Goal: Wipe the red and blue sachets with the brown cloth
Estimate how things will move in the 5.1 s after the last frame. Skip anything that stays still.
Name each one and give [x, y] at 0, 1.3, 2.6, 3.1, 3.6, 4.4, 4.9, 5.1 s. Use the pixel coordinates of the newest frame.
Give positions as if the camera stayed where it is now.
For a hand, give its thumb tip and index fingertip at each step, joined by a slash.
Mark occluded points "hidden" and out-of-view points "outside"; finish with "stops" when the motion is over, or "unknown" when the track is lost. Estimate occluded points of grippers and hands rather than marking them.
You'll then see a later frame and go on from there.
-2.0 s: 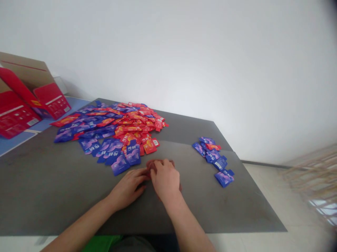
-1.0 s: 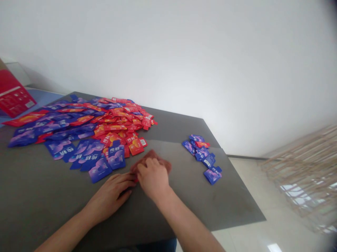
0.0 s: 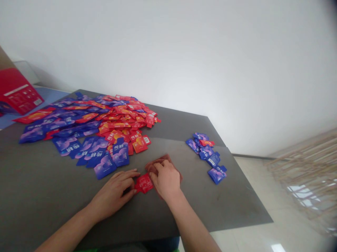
brown cloth: [164, 168] [181, 167] [178, 180] [178, 182] [186, 183] [182, 176] [166, 170] [178, 167]
red sachet: [146, 183] [146, 185] [139, 195] [140, 194] [143, 189] [148, 176] [143, 181] [150, 180]
left hand: [135, 190]/[131, 193] [137, 190]/[133, 193] [129, 210]/[135, 192] [134, 210]/[140, 186] [131, 197]/[145, 182] [140, 174]/[143, 172] [137, 184]/[140, 177] [137, 184]/[142, 176]
right hand: [152, 172]/[154, 169] [166, 171]/[167, 170] [163, 191]/[163, 188] [161, 192]/[161, 191] [174, 191]/[173, 186] [168, 181]/[169, 175] [153, 175]/[152, 174] [163, 167]/[161, 165]

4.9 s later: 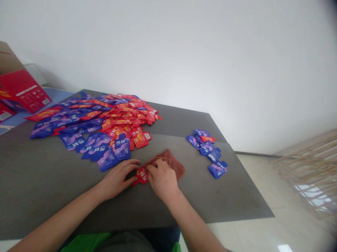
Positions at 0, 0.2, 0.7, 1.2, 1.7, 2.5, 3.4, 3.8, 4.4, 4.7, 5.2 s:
brown cloth: [166, 165] [178, 161] [169, 162] [173, 159] [171, 169] [163, 172] [168, 170] [162, 174] [185, 186] stops
red sachet: [144, 175] [151, 174] [152, 167] [154, 172] [147, 179] [141, 183] [146, 182] [142, 184] [152, 177] stops
left hand: [138, 178]/[141, 171] [138, 177]/[143, 170] [136, 179]/[141, 174] [138, 179]/[142, 173] [136, 175]/[140, 173] [139, 181]/[144, 175] [136, 180]/[138, 181] [136, 180]/[138, 181] [136, 180]/[137, 181] [134, 178]/[137, 175] [143, 187]/[147, 175]
right hand: [153, 169]/[152, 168] [163, 161]/[161, 160] [157, 166]/[156, 165] [162, 162]/[163, 160] [158, 170]/[160, 169] [149, 178]/[148, 178] [158, 177]/[158, 177] [153, 180]/[154, 179] [180, 207]/[176, 197] [179, 204]/[176, 196] [178, 204]/[176, 196]

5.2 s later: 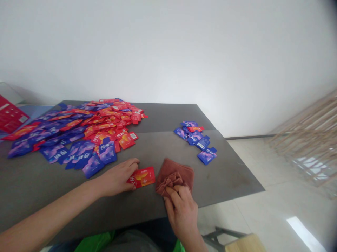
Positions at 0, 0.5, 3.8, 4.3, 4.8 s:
red sachet: [142, 178] [143, 183] [181, 128] stops
red sachet: hidden hidden hidden [102, 122] [136, 143]
left hand: [133, 187]/[137, 174] [133, 181]/[138, 178] [101, 131]/[98, 130] [95, 128]/[93, 127] [127, 150]/[126, 151]

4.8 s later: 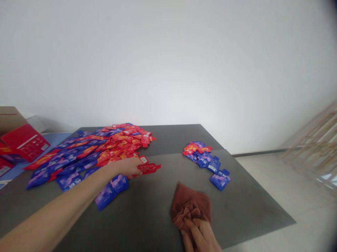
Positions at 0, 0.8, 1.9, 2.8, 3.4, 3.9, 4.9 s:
brown cloth: [191, 206] [191, 207] [162, 191] [175, 188] [175, 181] [172, 178] [184, 177]
red sachet: [148, 168] [145, 206] [148, 218] [149, 215] [149, 215] [150, 216] [150, 213]
left hand: [140, 175]/[139, 177] [137, 220]/[144, 203] [142, 224]/[146, 210] [143, 227]/[146, 211] stops
right hand: [184, 231]/[184, 220] [185, 227]/[182, 218] [154, 212]/[152, 205] [158, 183]/[158, 183] [156, 187]/[156, 186] [158, 185]/[158, 185] [173, 180]/[173, 180]

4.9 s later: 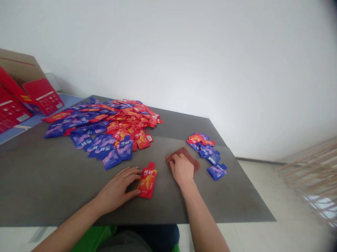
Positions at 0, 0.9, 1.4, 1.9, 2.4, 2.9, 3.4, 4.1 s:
brown cloth: [183, 160] [188, 191] [193, 192] [193, 193] [192, 191] [167, 163] [183, 160] [178, 159]
red sachet: [147, 181] [150, 180] [152, 183] [152, 173] [152, 165] stops
left hand: [139, 190]/[143, 180] [143, 194]/[152, 175] [139, 188]/[152, 178] unknown
right hand: [172, 160]/[173, 161] [170, 193]/[166, 194] [175, 196]/[170, 196] [174, 197]/[170, 197] [173, 199]/[170, 196] [162, 171]/[160, 167] [163, 157]/[162, 158] [160, 157]/[158, 157]

